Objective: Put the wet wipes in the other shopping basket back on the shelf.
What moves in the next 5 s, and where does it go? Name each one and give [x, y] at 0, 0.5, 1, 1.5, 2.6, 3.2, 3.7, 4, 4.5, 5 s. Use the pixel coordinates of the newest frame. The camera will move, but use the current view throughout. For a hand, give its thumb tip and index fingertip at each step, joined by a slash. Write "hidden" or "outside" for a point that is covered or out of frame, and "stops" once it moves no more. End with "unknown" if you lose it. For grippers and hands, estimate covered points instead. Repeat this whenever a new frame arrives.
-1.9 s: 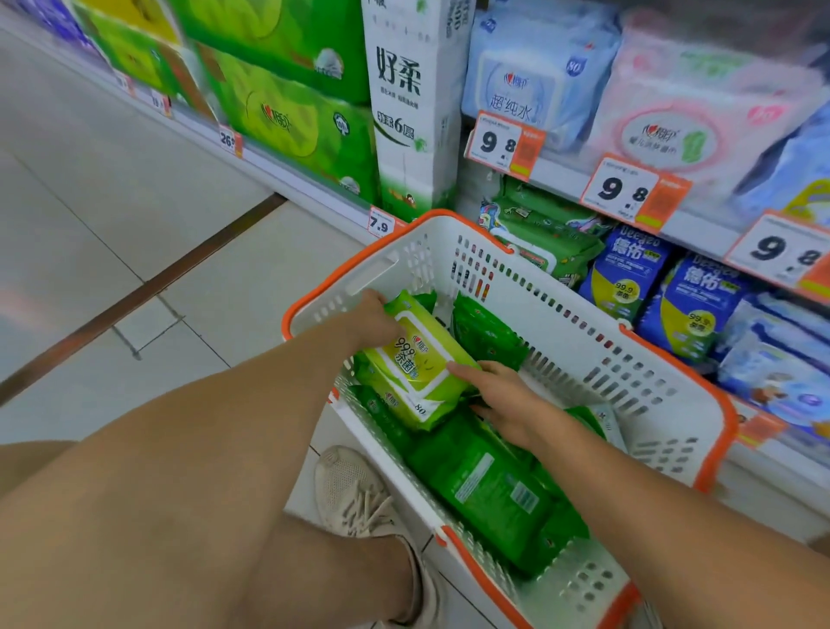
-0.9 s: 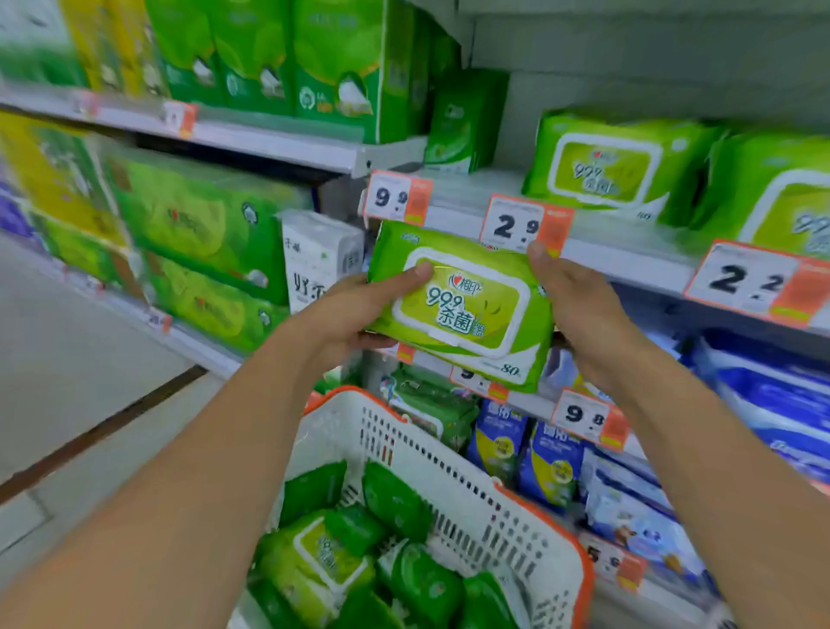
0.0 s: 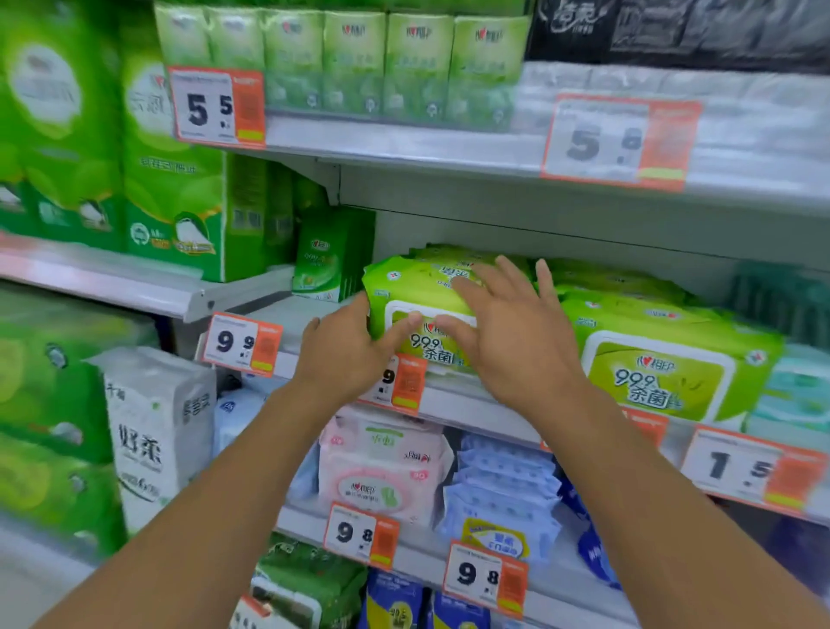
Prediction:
large lime-green wet wipes pack: [434, 315] [448, 318] hidden hidden hidden hidden [472, 316] stops
large lime-green wet wipes pack: outside outside outside outside outside outside [46, 605] [354, 396] [657, 259] [648, 249]
left hand: [423, 314]/[391, 312] [394, 341]/[393, 296] outside outside outside outside [78, 599]/[77, 554] [328, 368]/[292, 324] [588, 240]/[552, 227] [599, 264]/[554, 235]
right hand: [436, 311]/[455, 277] [466, 302]/[472, 272] outside outside outside outside outside/[178, 453] [412, 391]/[478, 296] [686, 235]/[657, 252] [666, 271]/[675, 243]

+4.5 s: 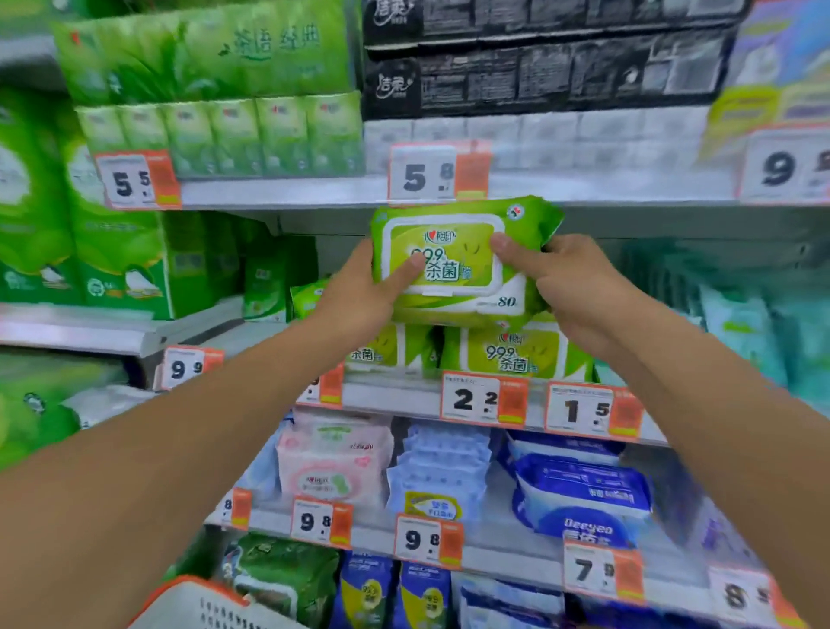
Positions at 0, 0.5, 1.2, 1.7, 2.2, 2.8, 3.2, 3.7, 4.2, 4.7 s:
large lime-green wet wipes pack: [458, 262] [501, 247] [511, 233] [513, 233] hidden hidden hidden hidden hidden hidden
left hand: [424, 251]/[409, 242] [477, 262]/[446, 242] [488, 248]/[461, 226] [474, 261]/[461, 238] [341, 495]/[344, 493] outside outside outside outside outside
right hand: [490, 239]/[487, 252] [519, 263]/[536, 238] [529, 249]/[542, 228] [546, 240]/[578, 227] [444, 410]/[436, 402] outside outside outside outside outside

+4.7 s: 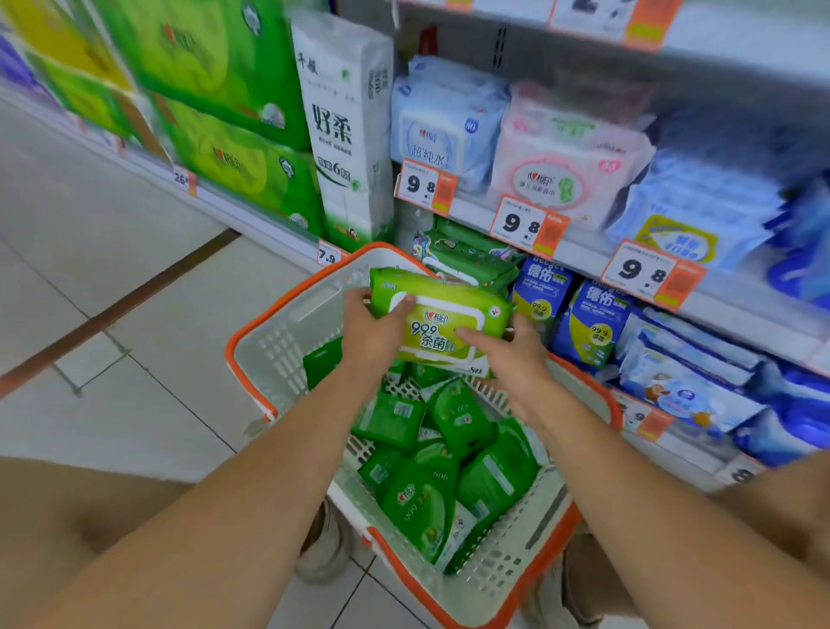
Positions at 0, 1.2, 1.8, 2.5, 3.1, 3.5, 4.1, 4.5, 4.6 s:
large lime-green wet wipes pack: [438, 322] outside outside outside stops
bunch of small dark-green wipes packets: [495, 477] [495, 477] [495, 477] [495, 477] [495, 477] [464, 446] [427, 362] [365, 334] [352, 325]
left hand: [411, 295]/[381, 291] outside outside [707, 143]/[680, 138] [420, 478]/[407, 456] [411, 435]/[409, 414] [427, 368]/[426, 373] [381, 349]/[370, 351] [369, 341]/[361, 346]
right hand: [457, 328]/[481, 315] outside outside outside/[818, 70] [472, 473]/[513, 412] [445, 470]/[481, 441] [445, 350]/[443, 347] [434, 384]/[459, 404] [416, 411]/[434, 424]

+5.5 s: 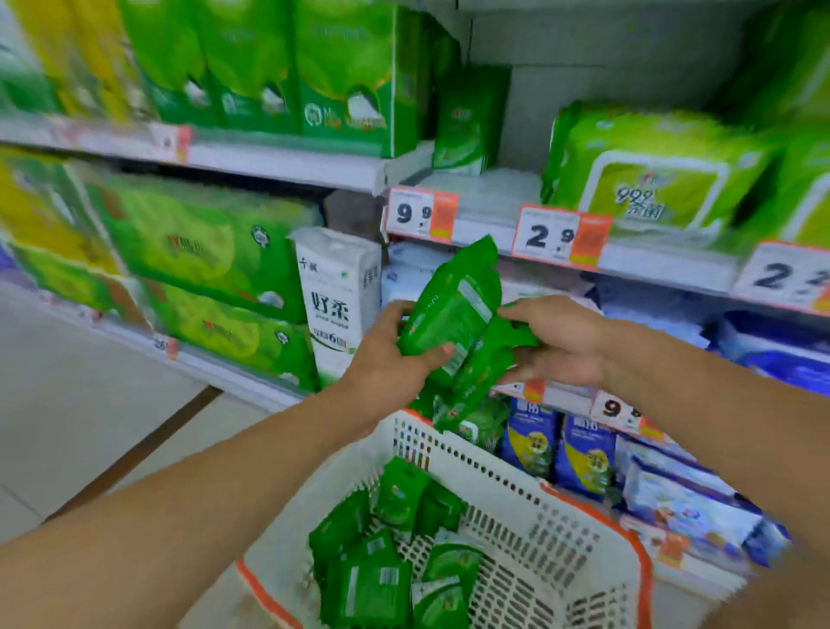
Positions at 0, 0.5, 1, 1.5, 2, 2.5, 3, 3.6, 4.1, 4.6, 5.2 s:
bunch of small dark-green wipes packets: [464, 331] [466, 329] [455, 347] [440, 329] [428, 300] [430, 299] [432, 326] [415, 292] [416, 265] [435, 183] [452, 129]
left hand: [452, 345]/[433, 316] [482, 361]/[441, 286] [475, 364]/[473, 350] [466, 363]/[426, 309] [424, 333]/[413, 288] [348, 298]/[399, 272] [400, 311]/[414, 253] [419, 279]/[427, 262] [397, 253]/[412, 247] [414, 141]/[392, 121] [426, 221]/[428, 181]
right hand: [495, 318]/[484, 328] [480, 294]/[467, 306] [479, 298]/[473, 303] [426, 287]/[407, 299] [454, 273]/[419, 281] [450, 310]/[450, 285] [428, 312]/[416, 301] [403, 312]/[443, 228] [463, 258]/[461, 252] [411, 207]/[432, 169] [424, 165]/[455, 152]

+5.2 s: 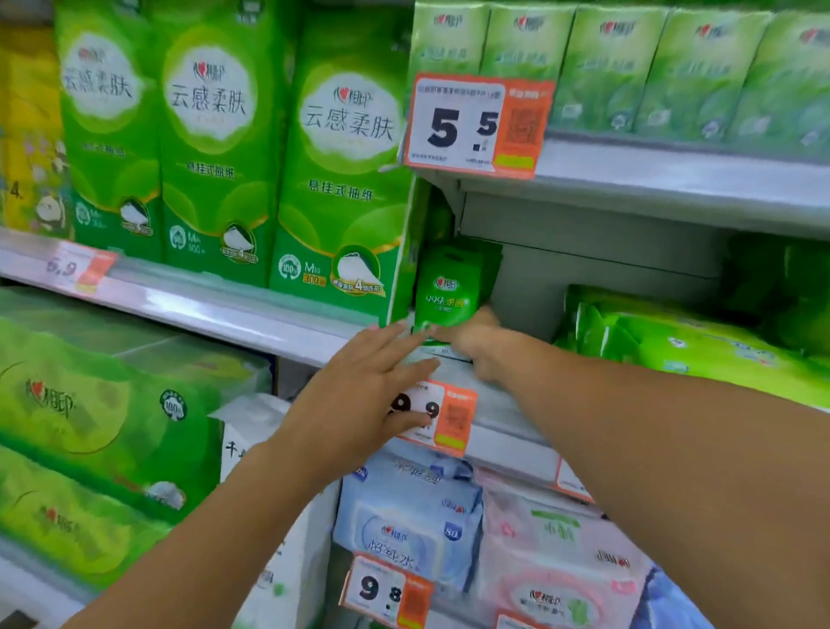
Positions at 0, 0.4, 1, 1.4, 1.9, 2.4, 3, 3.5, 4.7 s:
bunch of small dark-green wipes packets: [449, 296] [452, 301] hidden hidden hidden hidden hidden hidden [485, 308]
bunch of small dark-green wipes packets: hidden hidden outside outside outside outside outside outside [517, 626]
left hand: [430, 420]/[432, 363] [433, 409]/[429, 336] outside outside outside outside outside outside [445, 545]/[428, 496]
right hand: [415, 331]/[447, 318] [434, 291]/[466, 317] outside outside outside outside outside outside [511, 561]/[487, 531]

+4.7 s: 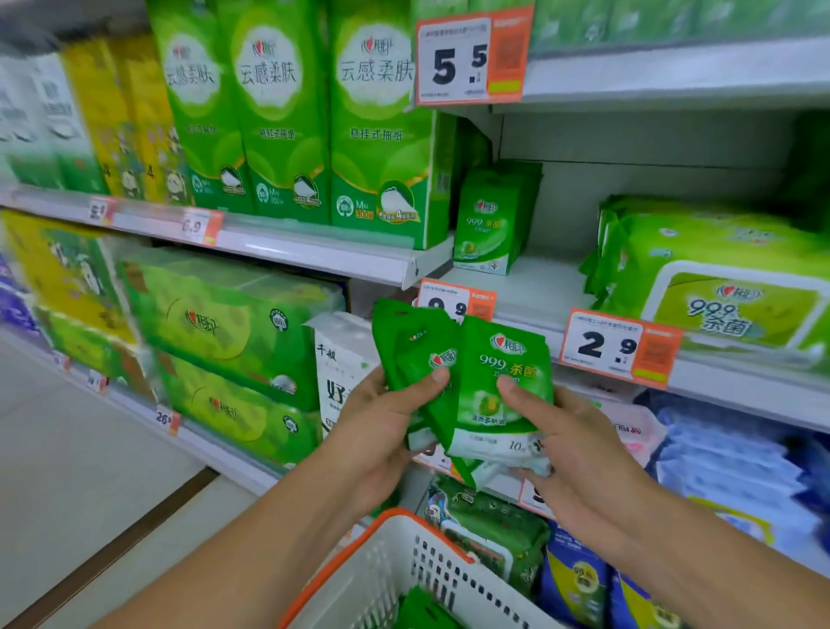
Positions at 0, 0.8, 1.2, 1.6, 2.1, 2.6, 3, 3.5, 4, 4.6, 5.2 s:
bunch of small dark-green wipes packets: [467, 386] [497, 394] [500, 191] [468, 226] [469, 231] [464, 233] [466, 233] hidden hidden hidden hidden
left hand: [452, 378]/[448, 358] [518, 386]/[481, 337] [444, 230]/[421, 208] [445, 294]/[405, 227] [449, 291]/[405, 224] [448, 315]/[411, 241] [445, 305]/[411, 239] outside outside outside outside
right hand: [494, 385]/[487, 377] [462, 439]/[455, 365] [453, 203]/[514, 196] [439, 240]/[473, 245] [475, 193]/[502, 220] [474, 220]/[494, 237] [468, 224]/[499, 239] outside outside outside outside

